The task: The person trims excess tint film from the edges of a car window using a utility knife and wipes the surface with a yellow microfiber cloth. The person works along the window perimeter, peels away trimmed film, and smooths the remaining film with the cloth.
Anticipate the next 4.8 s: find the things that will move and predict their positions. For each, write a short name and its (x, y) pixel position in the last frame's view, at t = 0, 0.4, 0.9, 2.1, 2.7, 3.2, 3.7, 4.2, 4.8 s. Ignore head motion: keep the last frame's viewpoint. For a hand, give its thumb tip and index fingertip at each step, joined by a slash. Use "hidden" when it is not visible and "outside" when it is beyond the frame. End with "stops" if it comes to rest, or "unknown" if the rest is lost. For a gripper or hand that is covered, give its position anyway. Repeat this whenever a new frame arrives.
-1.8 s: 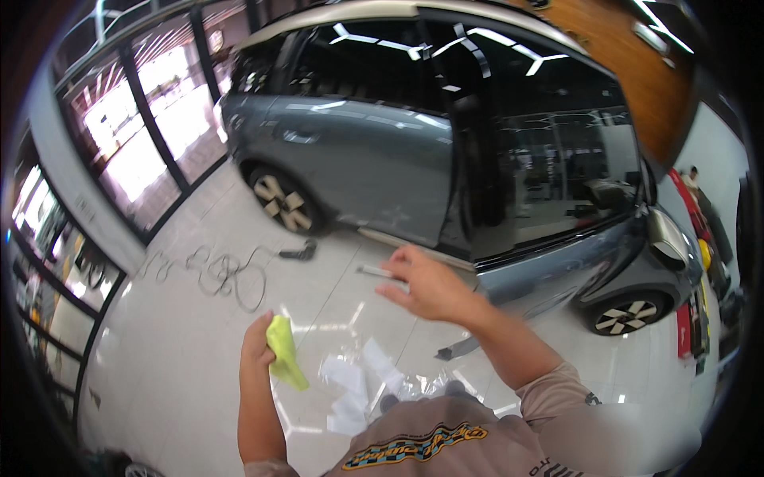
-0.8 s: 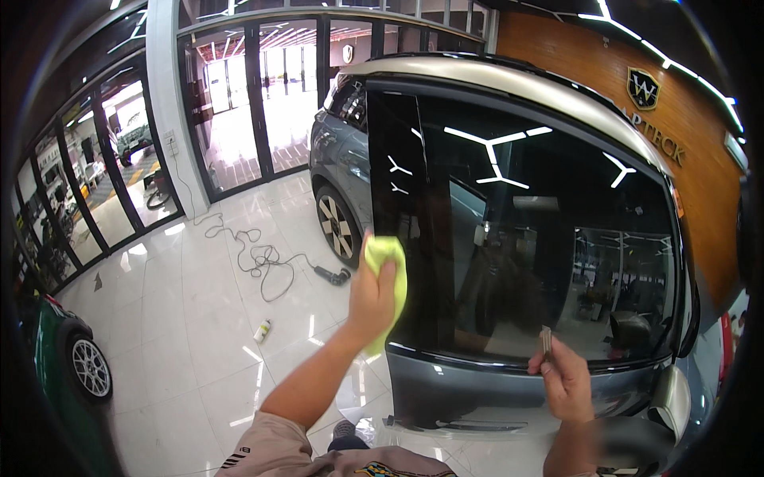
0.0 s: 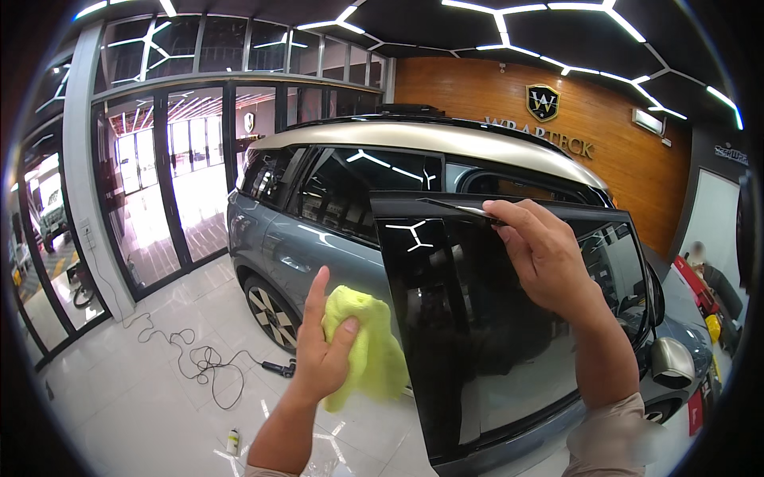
yellow microfiber cloth: (364, 348) (289, 333) (311, 375) outside outside outside outside outside outside
utility knife: (472, 212) (491, 213) (561, 258) (590, 377) (568, 411) (563, 426) (547, 380) (505, 405) (490, 413)
left hand: (348, 317)/(333, 265) (352, 288)/(385, 211) (349, 303)/(412, 239) (416, 467)/(452, 423) (435, 476)/(466, 442) outside/(466, 449) (492, 466)/(479, 437) (518, 442)/(483, 440) (518, 440)/(484, 436)
right hand: (505, 231)/(490, 205) (516, 232)/(507, 205) (564, 290)/(564, 261) (591, 396)/(587, 378) (569, 429)/(566, 411) (563, 439)/(559, 424) (567, 377)/(553, 378) (524, 378)/(511, 393) (503, 397)/(489, 410)

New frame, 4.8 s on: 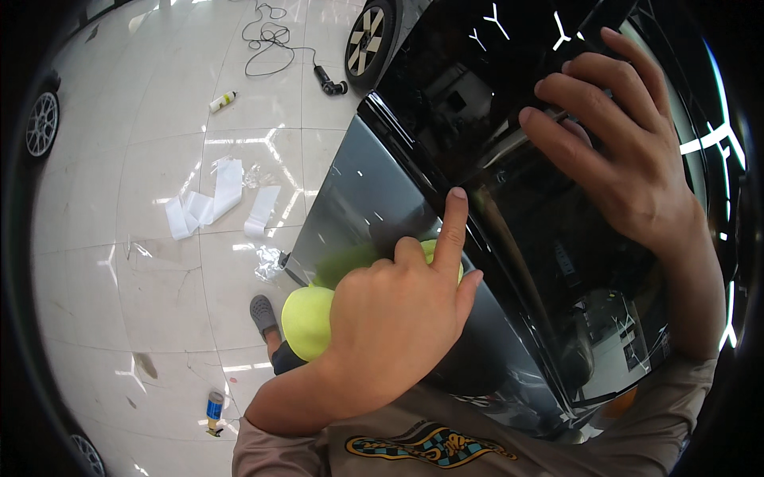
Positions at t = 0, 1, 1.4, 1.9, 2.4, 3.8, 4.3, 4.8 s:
yellow microfiber cloth: (320, 312) (318, 306) (316, 304) (316, 304) (316, 301) (315, 300) (315, 301) (376, 374)
utility knife: (525, 138) (520, 137) (522, 137) (524, 135) (527, 132) (545, 112) (542, 111) (450, 282)
left hand: (464, 282)/(453, 197) (466, 283)/(455, 196) (463, 282)/(456, 200) (464, 287)/(457, 199) (462, 286)/(456, 197) (460, 286)/(455, 195) (458, 284)/(454, 194) (390, 354)/(404, 270)
right hand: (565, 140)/(538, 115) (561, 135)/(531, 114) (563, 136)/(535, 118) (568, 128)/(536, 112) (569, 123)/(531, 106) (588, 99)/(547, 77) (587, 95)/(546, 72) (490, 312)/(487, 284)

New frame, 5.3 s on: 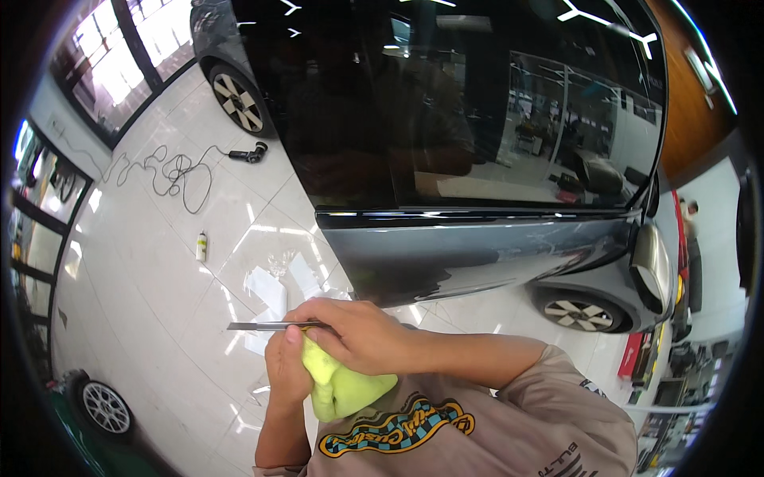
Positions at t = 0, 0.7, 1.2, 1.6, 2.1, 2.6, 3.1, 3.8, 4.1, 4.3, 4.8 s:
yellow microfiber cloth: (341, 382) (230, 317) (234, 318) (240, 312) (241, 312) (243, 308) (236, 309) (236, 313) stops
utility knife: (281, 326) (218, 266) (231, 272) (244, 267) (245, 269) (251, 266) (241, 269) stops
left hand: (286, 326)/(314, 310) (220, 269)/(224, 268) (233, 273)/(237, 273) (245, 270)/(249, 270) (247, 271)/(250, 273) (252, 269)/(256, 271) (243, 272)/(246, 274) (242, 276)/(246, 278) stops
right hand: (314, 337)/(292, 317) (404, 218)/(413, 207) (406, 218)/(413, 211) (399, 217)/(405, 210) (398, 219)/(406, 212) (394, 222)/(404, 213) (404, 219)/(412, 213) (412, 215)/(421, 208) (400, 217)/(406, 210) (405, 212)/(411, 205) (406, 219)/(411, 213)

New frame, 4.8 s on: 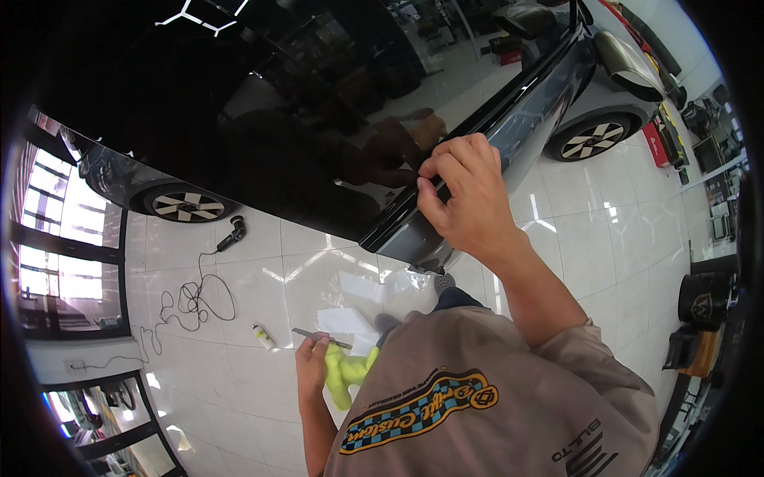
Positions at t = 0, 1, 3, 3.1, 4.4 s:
right hand: (428, 185)/(430, 177) (425, 180)/(425, 170) (420, 194)/(420, 185) (419, 193)/(420, 184) (426, 231)/(417, 171)

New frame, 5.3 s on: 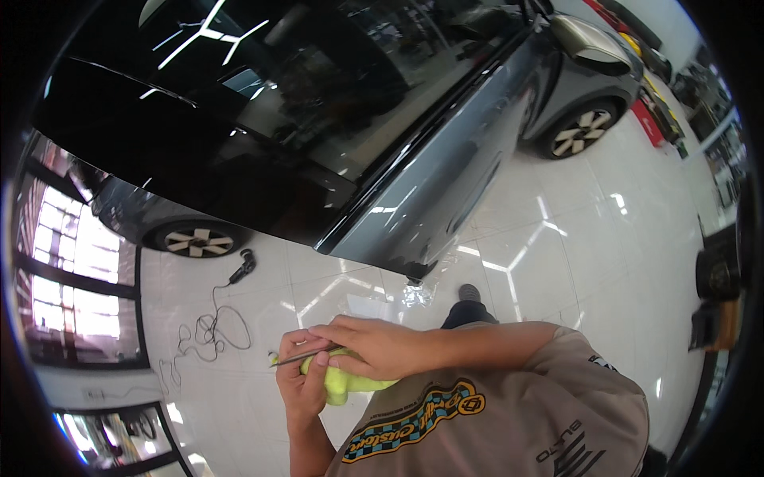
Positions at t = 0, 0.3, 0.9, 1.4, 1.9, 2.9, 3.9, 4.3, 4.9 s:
yellow microfiber cloth: (344, 377) (361, 342) (294, 233) (281, 228) (240, 300) (336, 322) (209, 175) (194, 134) (196, 131)
utility knife: (310, 353) (411, 256) (497, 170) (487, 144) (507, 135) (298, 288) (248, 69) (223, 26) (201, 7)
gray front car door: (412, 101) (412, 101) (412, 101) (412, 101) (412, 101) (399, 61) (474, 54) stops
left hand: (324, 355)/(322, 343) (299, 332)/(274, 323) (305, 191)/(280, 145) (323, 186)/(323, 132) (200, 302)/(205, 293) (333, 289)/(323, 271) (208, 168)/(203, 162) (211, 113)/(205, 104) (211, 115)/(205, 108)
right hand: (330, 358)/(310, 328) (419, 272)/(397, 253) (505, 186)/(490, 178) (496, 167)/(482, 154) (502, 161)/(498, 148) (308, 300)/(296, 286) (245, 82)/(248, 76) (223, 40)/(224, 30) (203, 13)/(203, 4)

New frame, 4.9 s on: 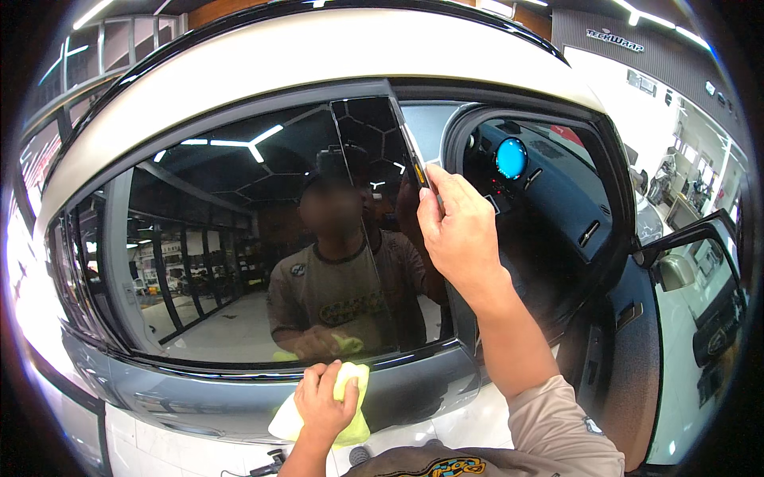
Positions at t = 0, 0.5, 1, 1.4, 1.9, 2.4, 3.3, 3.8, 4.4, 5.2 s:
utility knife: (419, 171) (416, 163) (417, 164) (417, 162) (419, 160) (423, 164) (428, 187) (433, 203) (440, 228) (445, 254)
right hand: (424, 193)/(427, 168) (424, 189)/(426, 166) (424, 190)/(426, 166) (424, 188)/(426, 165) (429, 188)/(429, 167) (434, 189)/(430, 164) (438, 215)/(435, 192) (441, 230)/(439, 208) (445, 254)/(443, 230) (448, 277)/(447, 254)

